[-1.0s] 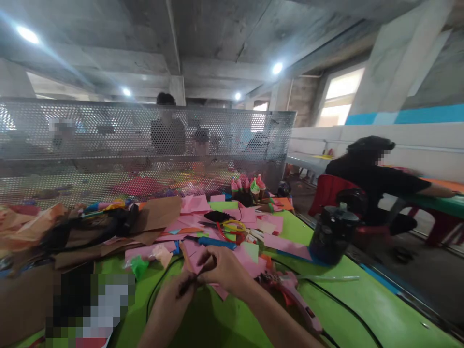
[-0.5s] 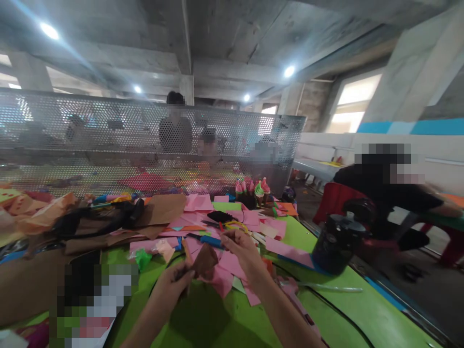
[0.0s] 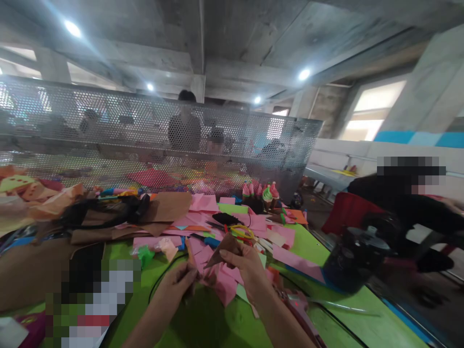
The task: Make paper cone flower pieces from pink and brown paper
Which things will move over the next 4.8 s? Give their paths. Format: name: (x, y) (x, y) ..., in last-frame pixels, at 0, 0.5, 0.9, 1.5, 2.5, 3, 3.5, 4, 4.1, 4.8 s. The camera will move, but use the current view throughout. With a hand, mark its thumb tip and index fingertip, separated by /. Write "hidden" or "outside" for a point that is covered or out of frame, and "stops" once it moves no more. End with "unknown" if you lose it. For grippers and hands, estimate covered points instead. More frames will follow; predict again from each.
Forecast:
folded brown paper piece: (223, 251) (215, 255) stops
right hand: (220, 251)/(223, 251) (212, 256)/(213, 250) (208, 256)/(210, 250) (205, 257)/(208, 252) (210, 259)/(212, 253) (209, 259)/(210, 257) (206, 263)/(209, 262) (219, 253)/(221, 246) (219, 254)/(221, 247) (220, 249)/(230, 258)

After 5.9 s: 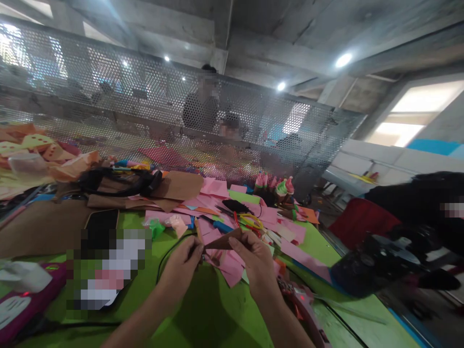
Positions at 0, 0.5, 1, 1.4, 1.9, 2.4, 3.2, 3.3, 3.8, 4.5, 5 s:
folded brown paper piece: (220, 243) (223, 245) (220, 249) (217, 247) (224, 250) (223, 249) (214, 266) (218, 267) (205, 251) (200, 240) (203, 241)
red and yellow handled scissors: (246, 221) (246, 221) (246, 221) (246, 221) (246, 221) (246, 221) (246, 221) (246, 221) (245, 222) (262, 218) (246, 251)
left hand: (206, 244)/(203, 256) (210, 246)/(207, 261) (210, 255)/(206, 268) (204, 257)/(202, 270) (207, 260)/(202, 275) (208, 259)/(208, 268) (211, 272)/(203, 282) (211, 274)/(203, 283) (205, 253)/(202, 263) (201, 245)/(199, 252) (201, 245)/(199, 254)
right hand: (230, 238)/(231, 244) (229, 239)/(232, 246) (225, 242)/(231, 250) (230, 237)/(233, 231) (218, 250)/(222, 250) (214, 251)/(219, 252) (207, 258)/(215, 258) (223, 243)/(227, 251) (243, 223)/(245, 218) (265, 231)/(255, 210) (247, 269)/(237, 246)

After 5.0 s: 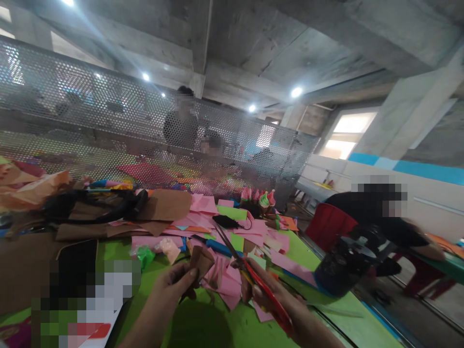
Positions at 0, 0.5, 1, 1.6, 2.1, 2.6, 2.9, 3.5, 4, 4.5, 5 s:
folded brown paper piece: (201, 263) (202, 265) (204, 267) (204, 269) (205, 271) (206, 276) (208, 278) (209, 282) stops
red and yellow handled scissors: (245, 268) (236, 282) (236, 285) (238, 286) (241, 287) (242, 286) (242, 288) (243, 288) (243, 288) (241, 283) (240, 285)
left hand: (201, 268)/(198, 278) (203, 270)/(198, 282) (204, 272)/(201, 285) (203, 272)/(200, 287) (206, 274)/(200, 288) (205, 279)/(195, 296) (205, 282)/(197, 298) (206, 285)/(198, 300) (206, 285)/(198, 301) (206, 281)/(199, 295) (207, 283)/(200, 298)
right hand: (250, 286)/(235, 263) (235, 317)/(234, 295) (238, 325)/(235, 299) (237, 323)/(239, 302) (240, 316)/(240, 299) (245, 329)/(245, 300) (243, 336)/(241, 297) (240, 327)/(252, 305) (240, 321)/(254, 307) (239, 321)/(242, 293) (236, 325)/(241, 293)

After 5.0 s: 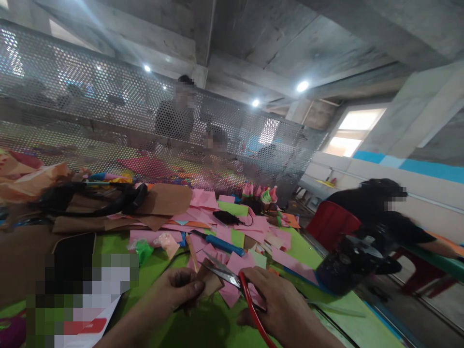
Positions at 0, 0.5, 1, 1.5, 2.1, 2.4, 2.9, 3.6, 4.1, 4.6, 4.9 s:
folded brown paper piece: (208, 280) (207, 281) (207, 276) (202, 266) (201, 271) (203, 276) (200, 281) (202, 279) (214, 335) (210, 344) outside
red and yellow handled scissors: (241, 283) (242, 283) (248, 250) (237, 230) (240, 233) stops
pink hot glue gun: (298, 308) (298, 308) (298, 308) (298, 308) (298, 308) (298, 308) (298, 308) (298, 308) (298, 308) (307, 318) (305, 320)
left hand: (206, 281)/(199, 295) (206, 282)/(197, 297) (206, 278)/(198, 291) (200, 269)/(198, 281) unknown
right hand: (236, 324)/(242, 292) (235, 316)/(245, 295) (244, 257)/(247, 255) (240, 230)/(231, 222) (209, 265)/(213, 266) (213, 267)/(217, 272) (213, 273)/(213, 262) (214, 281)/(212, 270) (229, 338)/(226, 325) (298, 316)/(301, 311) (298, 334)/(303, 323)

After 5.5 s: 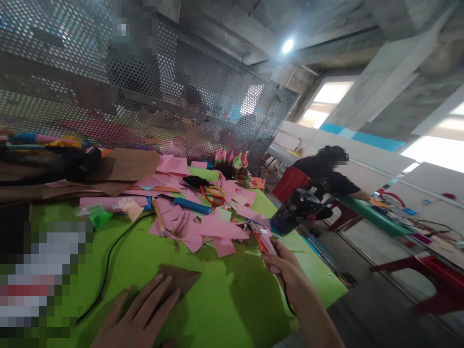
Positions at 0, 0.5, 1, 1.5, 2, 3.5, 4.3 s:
pink hot glue gun: (264, 240) (261, 234) (201, 248) (192, 254) (190, 254) (196, 255) (201, 257)
right hand: (263, 253)/(262, 241) (254, 251)/(255, 244) (201, 259)/(209, 272) (190, 264)/(206, 277) (189, 265)/(206, 278) (196, 266)/(213, 282) (201, 268)/(219, 284)

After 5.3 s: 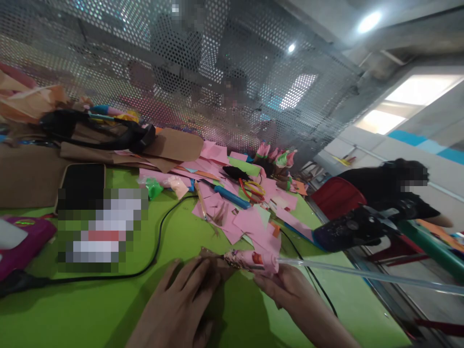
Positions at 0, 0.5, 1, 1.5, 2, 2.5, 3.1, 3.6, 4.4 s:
pink hot glue gun: (257, 262) (259, 263) (262, 265) (264, 266) (265, 268) (267, 269) (268, 270) (268, 271) (276, 275)
left hand: (194, 311)/(222, 274) (202, 306)/(223, 272) (206, 308)/(222, 273) (204, 309)/(221, 273) (211, 310)/(221, 274) (210, 311)/(220, 276) (207, 311)/(219, 277) (208, 312)/(220, 277) (210, 315)/(218, 277)
right hand: (252, 273)/(268, 296) (254, 274)/(271, 297) (257, 277)/(270, 299) (260, 277)/(264, 290) (261, 279)/(263, 288) (263, 280)/(260, 283) (264, 282)/(251, 267) (264, 282)/(252, 270) (274, 288)/(261, 274)

